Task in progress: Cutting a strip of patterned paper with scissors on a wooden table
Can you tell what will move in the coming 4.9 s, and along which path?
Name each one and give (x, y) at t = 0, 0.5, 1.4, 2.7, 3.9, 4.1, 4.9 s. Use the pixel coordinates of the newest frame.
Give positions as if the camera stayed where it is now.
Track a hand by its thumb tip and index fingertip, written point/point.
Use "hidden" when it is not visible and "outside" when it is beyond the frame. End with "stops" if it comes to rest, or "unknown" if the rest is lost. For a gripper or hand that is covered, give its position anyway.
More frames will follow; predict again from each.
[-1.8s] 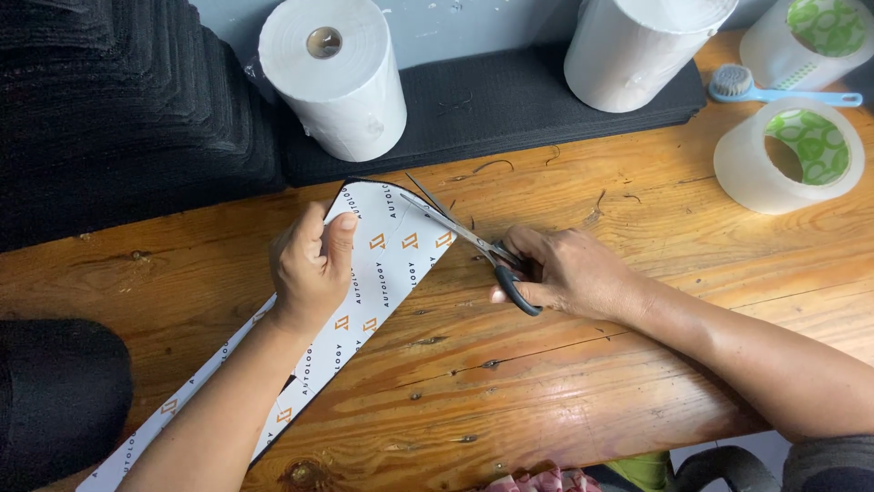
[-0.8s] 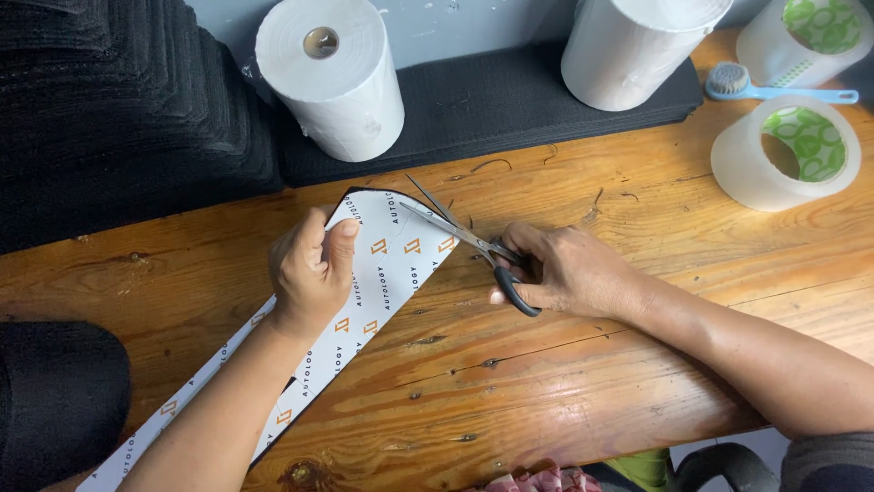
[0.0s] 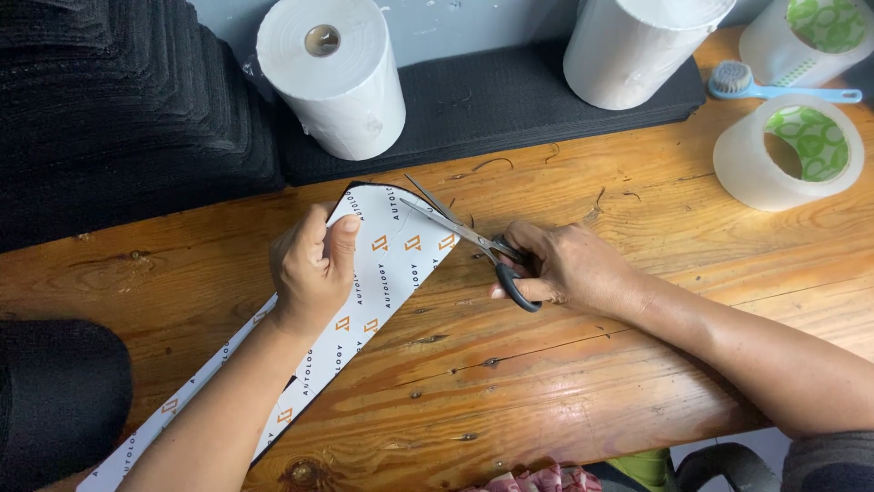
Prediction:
left hand: (347, 214)/(345, 225) (350, 222)/(348, 229) (354, 217)/(351, 224) (356, 224)/(353, 228) stops

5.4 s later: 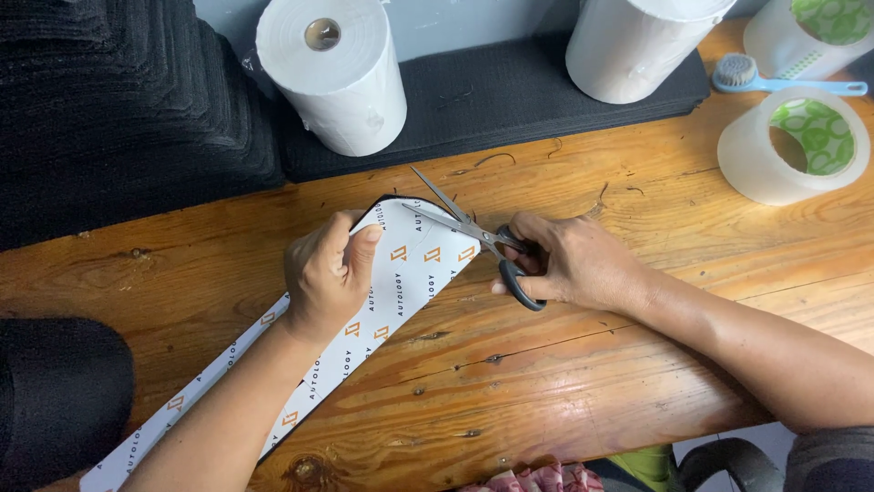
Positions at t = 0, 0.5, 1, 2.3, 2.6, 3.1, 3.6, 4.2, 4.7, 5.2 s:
right hand: (496, 290)/(523, 258) (495, 288)/(522, 256) (497, 280)/(520, 252) (503, 304)/(536, 266) (506, 307)/(538, 270) (502, 304)/(531, 271) (511, 302)/(541, 264) (512, 298)/(543, 259) (505, 303)/(538, 267) (510, 303)/(542, 267)

